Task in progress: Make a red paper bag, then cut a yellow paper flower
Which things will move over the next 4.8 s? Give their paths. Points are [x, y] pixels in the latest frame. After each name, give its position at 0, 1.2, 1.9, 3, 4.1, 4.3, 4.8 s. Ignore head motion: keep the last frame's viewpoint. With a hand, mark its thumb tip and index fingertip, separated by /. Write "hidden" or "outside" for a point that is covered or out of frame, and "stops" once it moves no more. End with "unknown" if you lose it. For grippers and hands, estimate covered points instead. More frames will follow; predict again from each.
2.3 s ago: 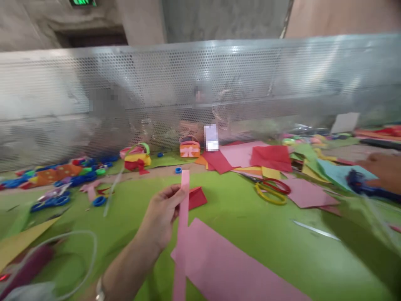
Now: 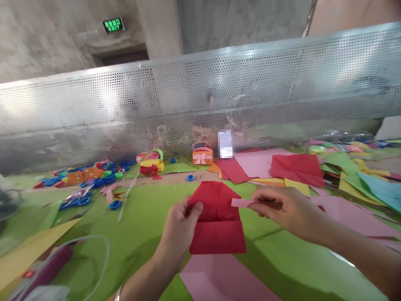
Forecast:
narrow pink paper strip: [247, 203] [242, 214] [243, 212] [312, 185] [243, 208] [248, 211] [252, 214]
folded red paper bag: [217, 218] [218, 217] [221, 218] [214, 222] [230, 234] [232, 239] [238, 250]
left hand: [206, 202]/[206, 205] [204, 202]/[205, 207] [207, 202]/[208, 194] [201, 205]/[202, 196] [216, 214]/[224, 214] [217, 216]/[224, 220] [217, 225]/[227, 228]
right hand: [249, 204]/[256, 213] [243, 213]/[247, 221] [246, 212]/[254, 225] [252, 203]/[254, 209] [250, 205]/[243, 204] [250, 212]/[238, 205] [250, 217]/[255, 228]

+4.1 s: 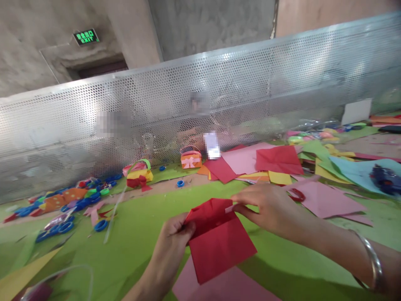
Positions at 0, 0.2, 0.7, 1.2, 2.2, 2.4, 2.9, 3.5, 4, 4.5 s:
narrow pink paper strip: [231, 209] [235, 211] [239, 214] [241, 209] [245, 198] [269, 188] [269, 183] [246, 180] [227, 183] [253, 172]
folded red paper bag: [219, 239] [222, 243] [229, 253] [233, 255] [209, 223] [212, 223] [211, 229] [210, 238] [210, 239] [214, 228]
left hand: [203, 221]/[212, 219] [204, 223]/[212, 225] [206, 231]/[216, 233] [213, 234]/[216, 241] [195, 217]/[199, 214] [196, 216]/[200, 212] [197, 215]/[200, 215] [198, 215]/[199, 216] [199, 218]/[200, 217] [200, 216]/[204, 215]
right hand: [237, 206]/[230, 206] [237, 212]/[226, 207] [237, 217]/[243, 228] [237, 221]/[243, 232] [265, 190]/[268, 198] [251, 210]/[254, 220] [229, 209]/[231, 210] [236, 217]/[234, 219] [228, 224]/[240, 224] [237, 215]/[233, 212]

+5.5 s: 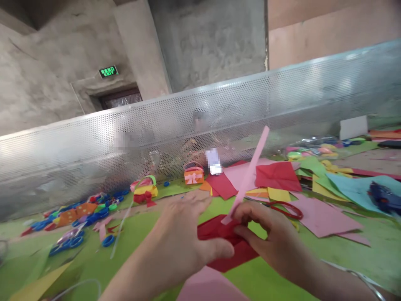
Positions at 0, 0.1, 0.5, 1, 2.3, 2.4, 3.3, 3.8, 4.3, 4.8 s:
narrow pink paper strip: [249, 174] [247, 174] [234, 171] [219, 197] [239, 211] [242, 208] [212, 223] [221, 229] [223, 231] [204, 269]
folded red paper bag: [229, 241] [231, 251] [237, 244] [243, 239] [234, 227] [234, 229] [214, 244] [225, 248] [229, 246] [231, 246]
left hand: [227, 244]/[216, 204] [221, 230]/[218, 225] [222, 218]/[227, 237] [228, 217]/[236, 233] [223, 226]/[216, 190] [215, 225]/[207, 191] [180, 229]/[195, 219] [188, 229]/[203, 225] [191, 231]/[199, 241] [199, 232]/[207, 236]
right hand: [238, 225]/[236, 227] [238, 228]/[236, 231] [238, 222]/[230, 214] [241, 219]/[233, 217] [246, 207]/[243, 213] [245, 204]/[245, 211] [236, 239]/[225, 227] [233, 242]/[218, 230] [240, 242]/[222, 232] [230, 233]/[245, 241]

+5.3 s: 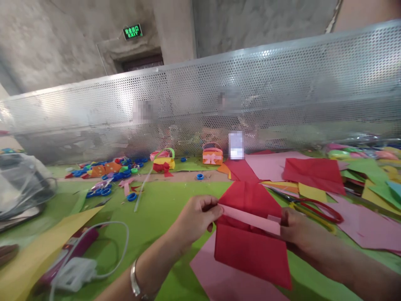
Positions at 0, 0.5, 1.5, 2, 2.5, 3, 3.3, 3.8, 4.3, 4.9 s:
narrow pink paper strip: [247, 218] [243, 216] [237, 219] [226, 213] [231, 215] [227, 209] [229, 208] [227, 208] stops
folded red paper bag: [252, 233] [247, 226] [241, 232] [231, 223] [240, 232] [237, 227] [238, 227] [238, 227] [240, 224] [236, 229]
scissors with red and yellow handles: [309, 208] [309, 208] [309, 208] [309, 208] [309, 208] [309, 208] [309, 208] [301, 207] [281, 235] [236, 239]
dark blue hot glue gun: outside outside outside outside outside [376, 212] outside [390, 227] stops
left hand: [228, 208]/[223, 218] [222, 204]/[224, 215] [227, 215]/[221, 211] [220, 210]/[217, 209] [223, 223]/[224, 220] [226, 222]/[225, 225] [226, 221]/[226, 225] [223, 219]/[224, 226] stops
right hand: [255, 230]/[257, 233] [255, 228]/[248, 211] [302, 186]/[292, 173] outside unknown

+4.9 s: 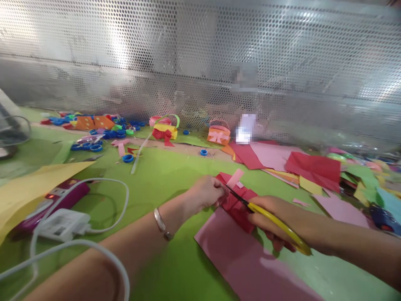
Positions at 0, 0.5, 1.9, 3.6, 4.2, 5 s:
narrow pink paper strip: [232, 181] [232, 181] [232, 183] [217, 206] [217, 210] [217, 210]
folded red paper bag: [239, 204] [239, 200] [239, 199] [238, 187] stops
scissors with red and yellow handles: [263, 213] [261, 219] [258, 221] hidden [308, 189] [308, 189]
dark blue hot glue gun: [385, 218] [385, 218] [385, 218] hidden [264, 201] [263, 202]
left hand: [224, 192]/[227, 200] [228, 194]/[227, 200] [228, 196]/[228, 199] [209, 207]/[223, 212] stops
right hand: [252, 227]/[258, 228] [249, 219]/[254, 225] [247, 216]/[254, 228] unknown

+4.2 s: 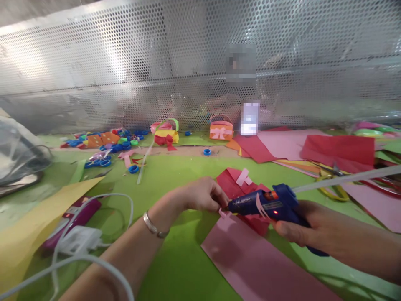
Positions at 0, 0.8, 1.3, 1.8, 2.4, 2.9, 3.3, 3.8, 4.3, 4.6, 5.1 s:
narrow pink paper strip: [224, 213] [224, 214] [224, 215] [222, 214] [225, 210] [225, 200] [223, 196] [230, 183] [226, 185] [224, 182] [223, 182]
folded red paper bag: [241, 188] [241, 188] [241, 188] [241, 188] [241, 188] [241, 188] [254, 194] [265, 185] [263, 187] [261, 188] [259, 189]
dark blue hot glue gun: [269, 205] [267, 206] [268, 209] [267, 212] [395, 188] outside outside hidden hidden hidden hidden
left hand: [216, 212]/[231, 215] [216, 212]/[232, 215] [217, 212]/[230, 215] [215, 210]/[230, 215] [216, 208]/[230, 214] [230, 206]/[228, 201] [226, 201]/[227, 199] [232, 183]/[238, 183] [228, 184]/[226, 188] [228, 181]/[224, 185] [228, 182]/[224, 184]
right hand: [266, 221]/[252, 214] [265, 222]/[249, 213] [264, 223]/[248, 214] [267, 228]/[250, 216] [361, 206]/[355, 220] unknown

